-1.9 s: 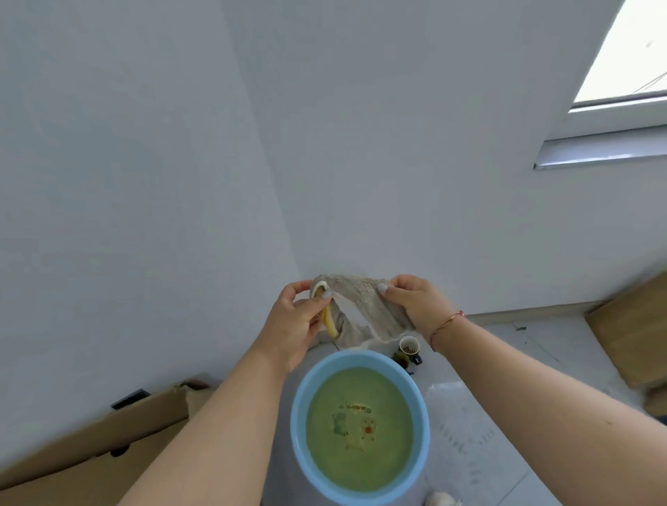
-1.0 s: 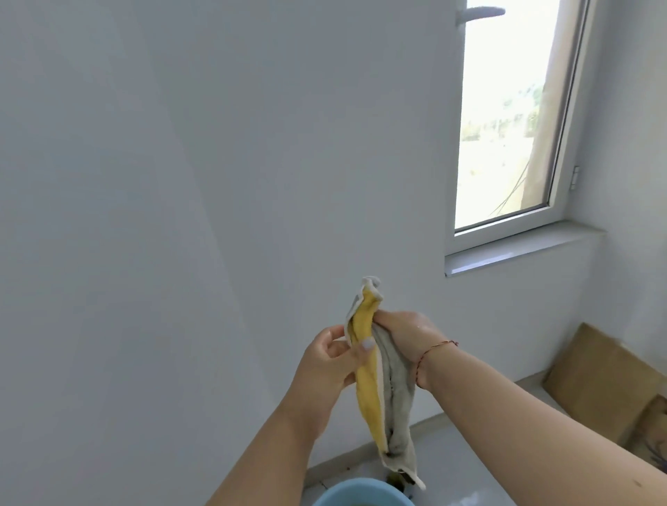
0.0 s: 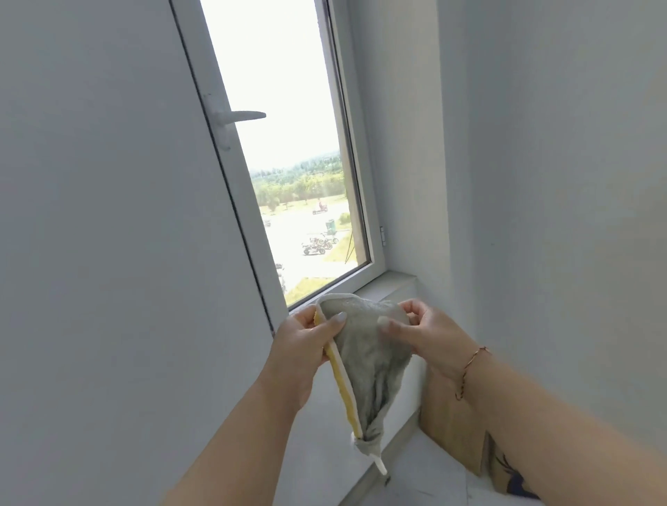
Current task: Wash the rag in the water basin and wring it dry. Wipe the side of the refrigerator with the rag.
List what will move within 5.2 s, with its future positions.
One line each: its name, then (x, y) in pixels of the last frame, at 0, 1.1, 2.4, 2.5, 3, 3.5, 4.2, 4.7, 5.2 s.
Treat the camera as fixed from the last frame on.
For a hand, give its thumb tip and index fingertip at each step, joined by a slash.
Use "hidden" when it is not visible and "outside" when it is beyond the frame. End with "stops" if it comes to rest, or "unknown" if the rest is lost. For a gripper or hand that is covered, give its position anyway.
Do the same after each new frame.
grey and yellow rag: (367, 365) (503, 255) outside outside outside outside outside outside outside
left hand: (343, 317)/(347, 313) (487, 220)/(515, 235) outside outside outside outside outside outside outside
right hand: (374, 319)/(383, 319) (518, 213)/(504, 223) outside outside outside outside outside outside unknown

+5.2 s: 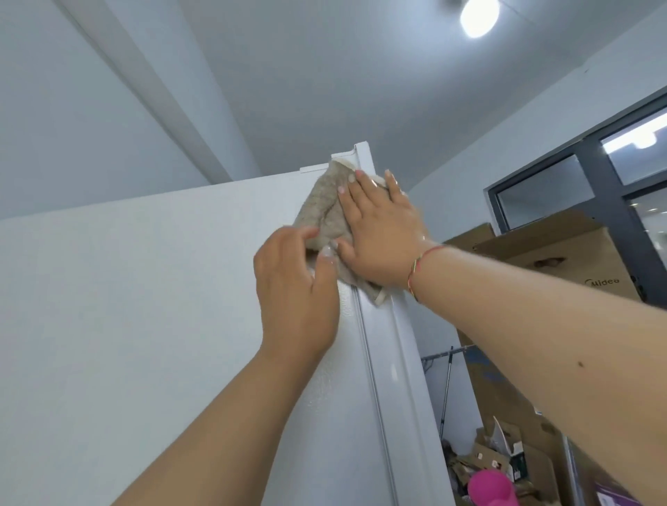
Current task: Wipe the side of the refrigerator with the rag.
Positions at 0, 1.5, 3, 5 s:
grey and yellow rag: (344, 221) outside outside hidden
left hand: (322, 247)/(321, 230) outside outside unknown
right hand: (333, 231)/(344, 180) outside/(410, 505) outside unknown

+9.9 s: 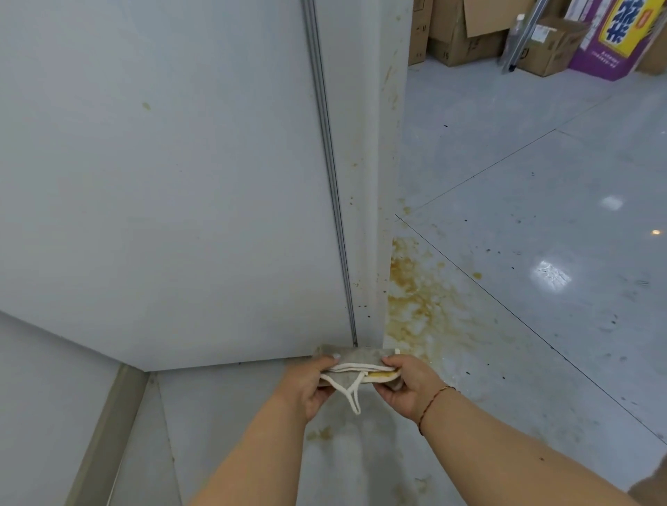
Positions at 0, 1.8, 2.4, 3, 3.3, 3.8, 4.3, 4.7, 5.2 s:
grey and yellow rag: (359, 367) hidden (341, 159) outside outside (342, 44) outside hidden hidden

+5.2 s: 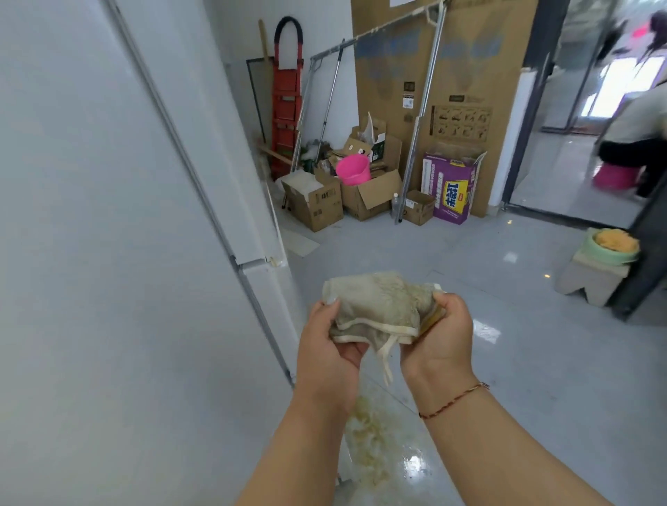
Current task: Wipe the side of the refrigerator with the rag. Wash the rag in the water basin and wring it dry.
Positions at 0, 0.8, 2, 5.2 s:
grey and yellow rag: (377, 310) outside outside outside
left hand: (338, 302)/(353, 296) (647, 233)/(660, 244) outside unknown
right hand: (428, 292)/(418, 289) outside outside outside

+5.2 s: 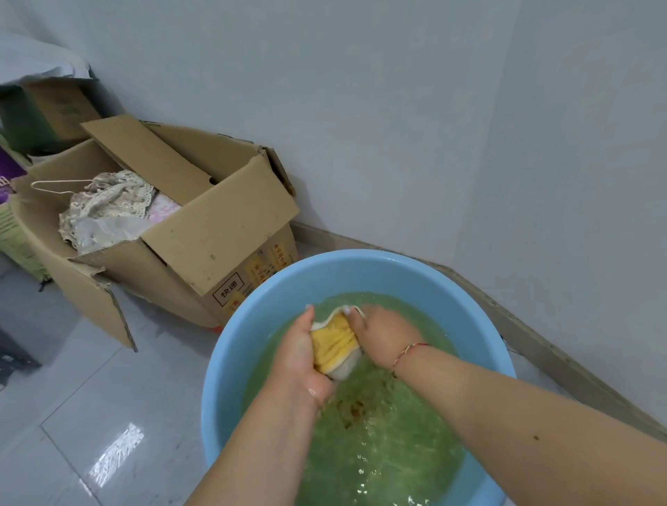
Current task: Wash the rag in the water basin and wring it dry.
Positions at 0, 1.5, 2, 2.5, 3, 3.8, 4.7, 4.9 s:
grey and yellow rag: (336, 342) (312, 342) (333, 366) (328, 330) (342, 306) (375, 250) (353, 1) outside
right hand: (343, 302)/(354, 330) (339, 320)/(357, 335) (347, 387)/(336, 372) (352, 348)/(332, 333) unknown

